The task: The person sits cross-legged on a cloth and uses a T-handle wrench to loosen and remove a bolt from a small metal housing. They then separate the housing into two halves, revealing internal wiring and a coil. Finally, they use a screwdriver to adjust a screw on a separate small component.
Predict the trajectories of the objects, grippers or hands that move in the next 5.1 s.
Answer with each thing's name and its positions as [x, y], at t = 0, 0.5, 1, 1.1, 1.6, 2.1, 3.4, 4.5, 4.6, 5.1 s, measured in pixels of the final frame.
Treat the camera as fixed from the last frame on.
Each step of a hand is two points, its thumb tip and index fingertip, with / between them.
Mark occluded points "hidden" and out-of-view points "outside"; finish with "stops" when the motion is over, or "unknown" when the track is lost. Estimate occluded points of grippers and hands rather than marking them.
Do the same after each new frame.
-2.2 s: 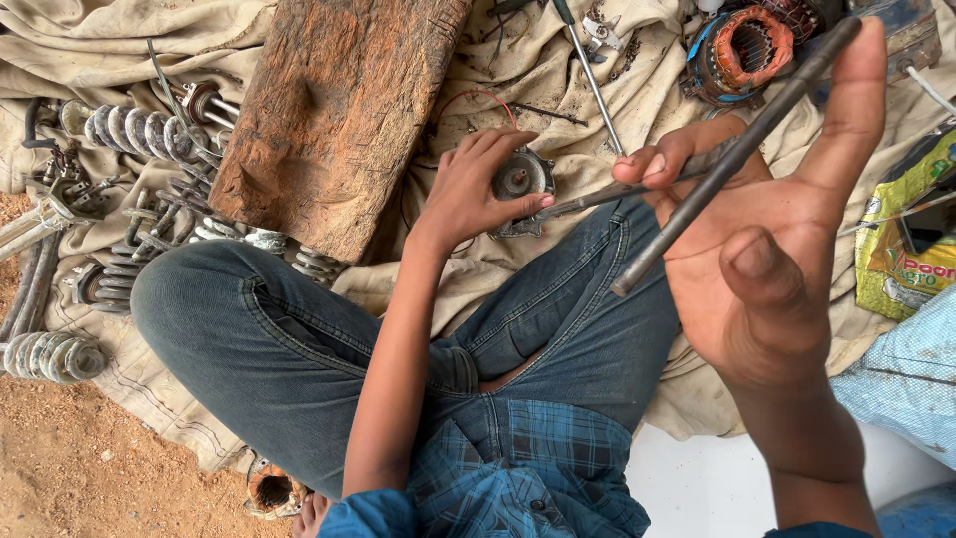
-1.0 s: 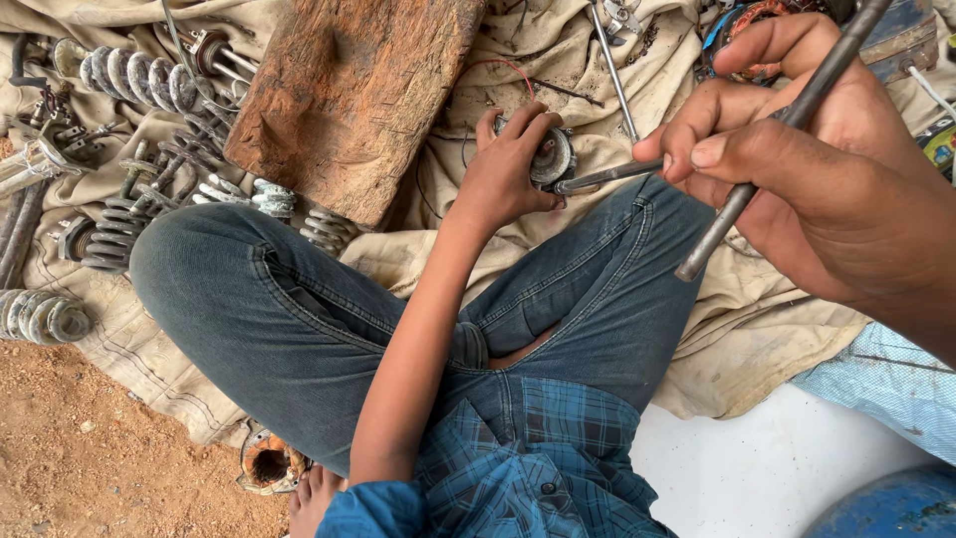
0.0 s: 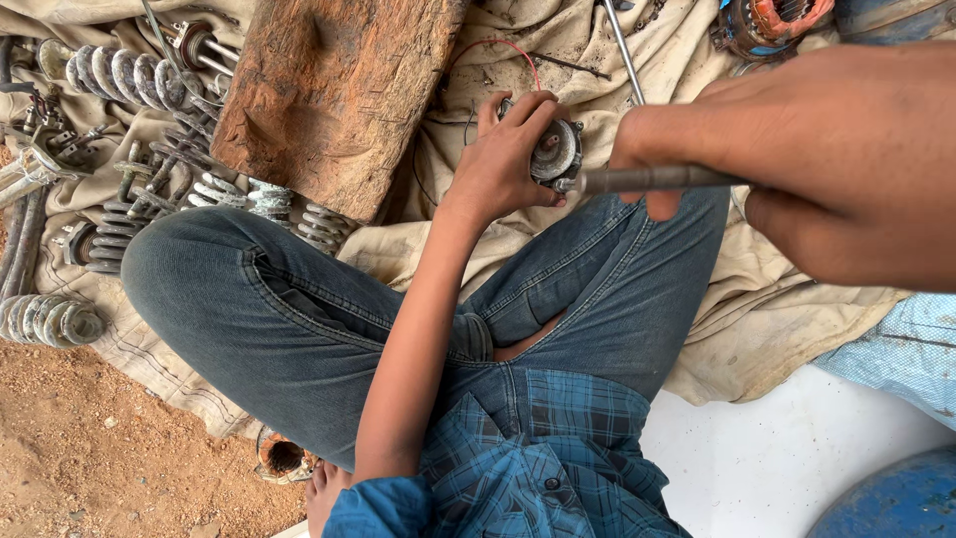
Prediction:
T-handle socket wrench: [657, 178] [650, 179] [690, 183] [704, 163] [730, 153] [784, 95] [716, 131] [773, 116] [768, 113] [766, 148]
left hand: [548, 211]/[561, 112] [549, 203]/[562, 108] [554, 204]/[570, 116] [555, 205]/[572, 117] [558, 211]/[575, 120] [565, 207]/[576, 117] [565, 197]/[574, 118] [567, 200]/[575, 117] stops
right hand: [745, 203]/[630, 178] [658, 187]/[663, 147] [671, 182]/[726, 139] [766, 240]/[736, 145] outside/[841, 152] outside/[944, 17] [760, 98]/outside [836, 70]/[773, 33] [853, 55]/[797, 8] [718, 66]/[808, 108]

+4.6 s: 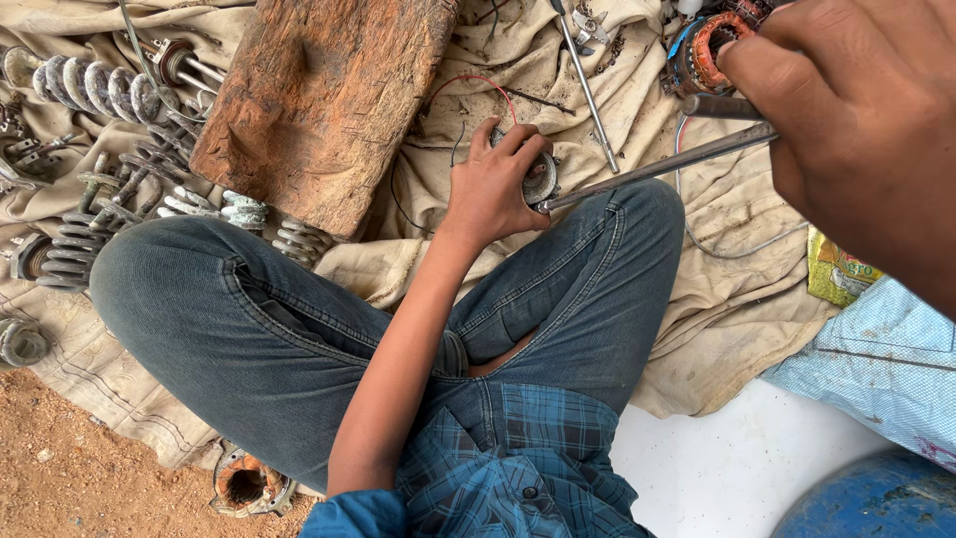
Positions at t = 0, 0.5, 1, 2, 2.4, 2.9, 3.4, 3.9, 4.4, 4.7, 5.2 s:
T-handle socket wrench: [717, 146] [716, 176] [685, 185] [708, 157] [709, 168] [619, 209] [720, 149] [693, 138] [708, 149] [712, 126] [703, 124]
left hand: [539, 222]/[546, 145] [540, 227]/[548, 151] [538, 230]/[548, 158] [541, 227]/[546, 153] [540, 229]/[546, 153] [538, 230]/[545, 152] [538, 224]/[545, 150] [541, 221]/[540, 148] [554, 227]/[539, 143] [556, 237]/[534, 143] [525, 149]/[532, 141]
right hand: [782, 102]/[737, 61] [675, 104]/[749, 144] [714, 222]/[719, 157] [914, 194]/[760, 140] [926, 157]/[787, 165] [895, 62]/[809, 242] [719, 153]/[747, 135] [703, 150]/[683, 117] [690, 167]/[716, 146] [748, 141]/[717, 99] [669, 125]/[712, 124]

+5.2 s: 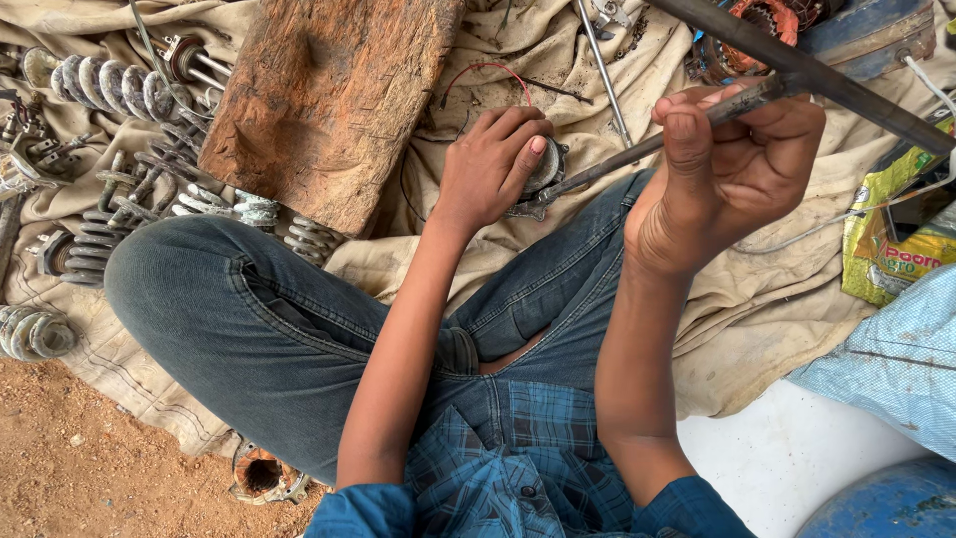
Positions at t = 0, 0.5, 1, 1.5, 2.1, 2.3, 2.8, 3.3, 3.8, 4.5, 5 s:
T-handle socket wrench: [724, 111] [717, 111] [720, 100] [727, 101] [731, 116] [705, 108] [719, 134] [720, 130] [723, 135] [728, 137] [721, 120]
right hand: [687, 112]/[736, 110] [690, 145]/[751, 97] [702, 129]/[759, 79] [710, 118]/[739, 88] [701, 124]/[738, 102] [687, 142]/[720, 71] [666, 139]/[739, 68] [647, 130]/[700, 99] [664, 134]/[728, 109] [659, 133]/[733, 102] [698, 134]/[772, 88]

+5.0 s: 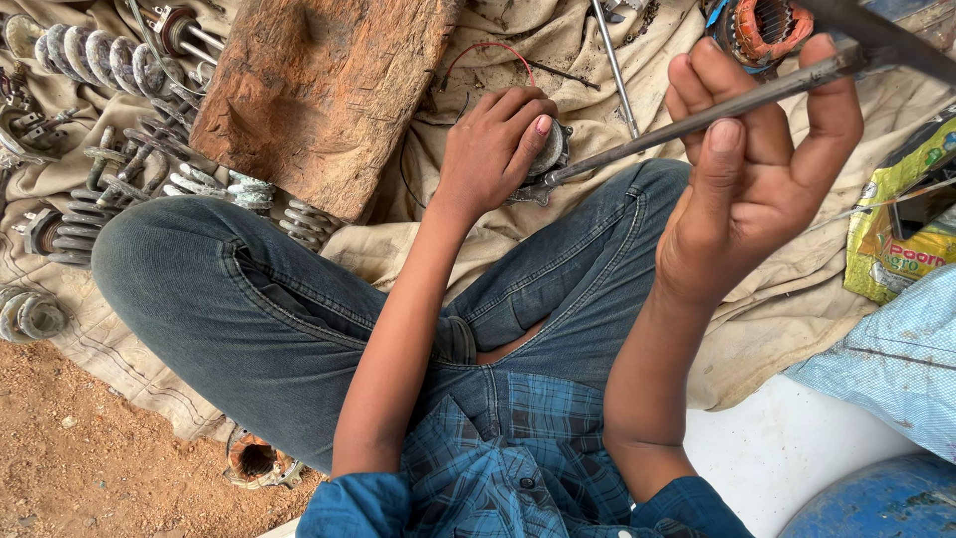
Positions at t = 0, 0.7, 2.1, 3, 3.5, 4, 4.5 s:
T-handle socket wrench: [739, 105] [741, 103] [654, 73] [738, 127] [746, 140] [607, 68] [607, 68]
small round metal motor housing with wires: [544, 151] [544, 153] [540, 151] [552, 163] [564, 172] [557, 172] [553, 155]
left hand: [545, 119]/[551, 113] [546, 121]/[551, 113] [540, 110]/[550, 105] [561, 127]/[564, 120] [579, 133]/[576, 131] [570, 121]/[568, 119] [569, 127]/[568, 108]
right hand: [715, 119]/[795, 71] [682, 134]/[789, 41] [727, 19]/[724, 15] [791, 116]/[717, 122] [922, 61]/[843, 78] [570, 186]/[585, 171] [568, 166]/[587, 132]

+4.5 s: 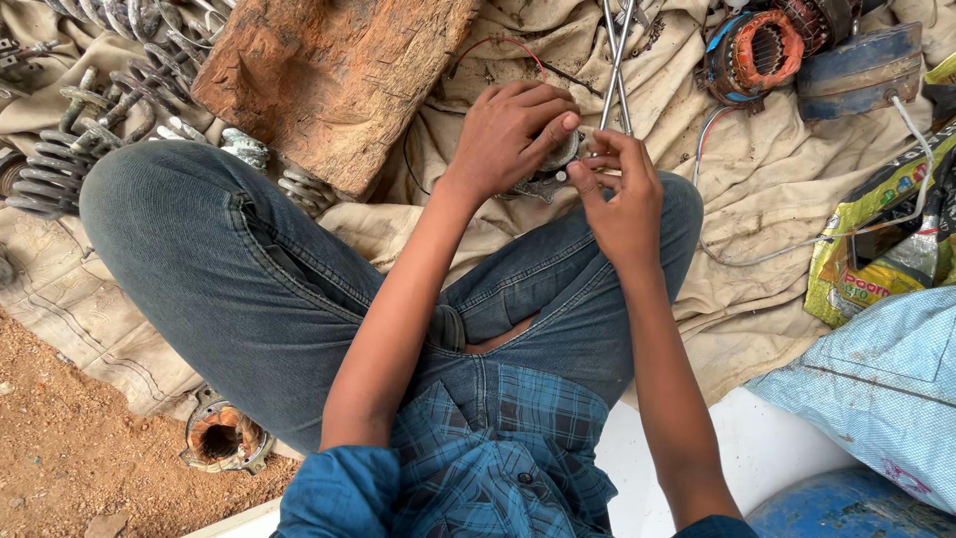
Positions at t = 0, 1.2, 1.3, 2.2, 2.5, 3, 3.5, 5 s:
T-handle socket wrench: [617, 63] [617, 63] [608, 92] [803, 89] [814, 92] [800, 83] [776, 135] [802, 75]
small round metal motor housing with wires: [553, 155] [511, 150] [510, 151] [526, 148] [527, 150] [506, 160] [510, 160] [525, 127]
left hand: [573, 129]/[571, 111] [530, 105]/[509, 111] [538, 112]/[520, 112] [524, 99]/[527, 109] [530, 103]/[525, 111] [523, 120]/[518, 116] [513, 122]/[510, 112] [560, 135]/[547, 91]
right hand: [566, 167]/[587, 136] [612, 74]/[622, 69] [596, 49]/[624, 50] [792, 102]/[744, 61] [707, 120]/[692, 79] [734, 97]/[719, 74] [743, 142]/[712, 116] [750, 151]/[721, 90]

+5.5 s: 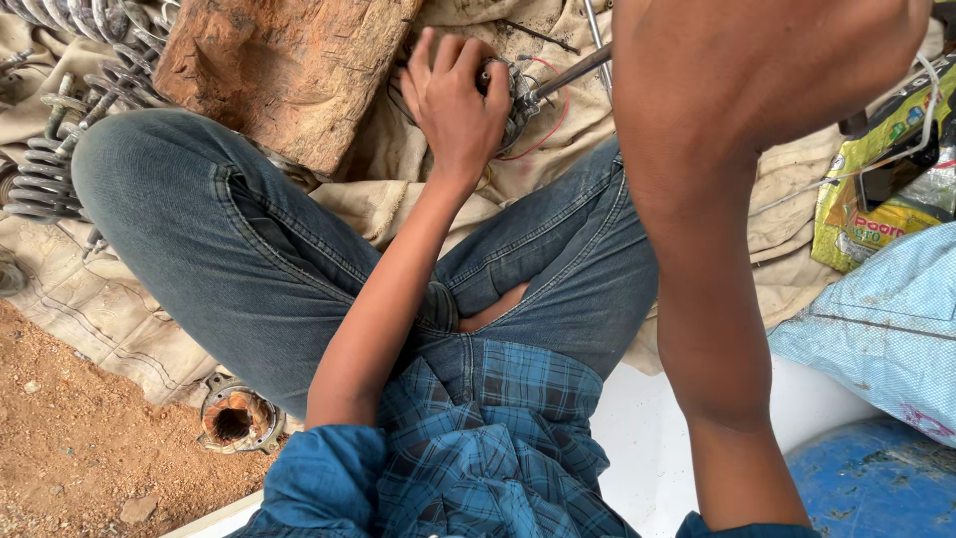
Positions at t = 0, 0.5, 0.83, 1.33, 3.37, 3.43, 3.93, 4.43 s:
T-handle socket wrench: [597, 60] [615, 61] [611, 99] [671, 126] [568, 85] [574, 85] [564, 93] [662, 79]
small round metal motor housing with wires: [505, 100] [501, 126] [520, 128] [505, 127] [522, 116] [521, 115] [523, 98] [515, 128]
left hand: [494, 60]/[489, 55] [492, 95]/[495, 91] [518, 102]/[512, 93] [503, 96]/[499, 90] [513, 88]/[510, 80] [513, 88]/[509, 80] [511, 97]/[499, 79] [505, 104]/[505, 96]
right hand: [647, 55]/[733, 20] outside/[714, 6] [493, 176]/[628, 54] [890, 230]/[738, 181] outside outside [478, 19]/[571, 49] outside/[870, 13]

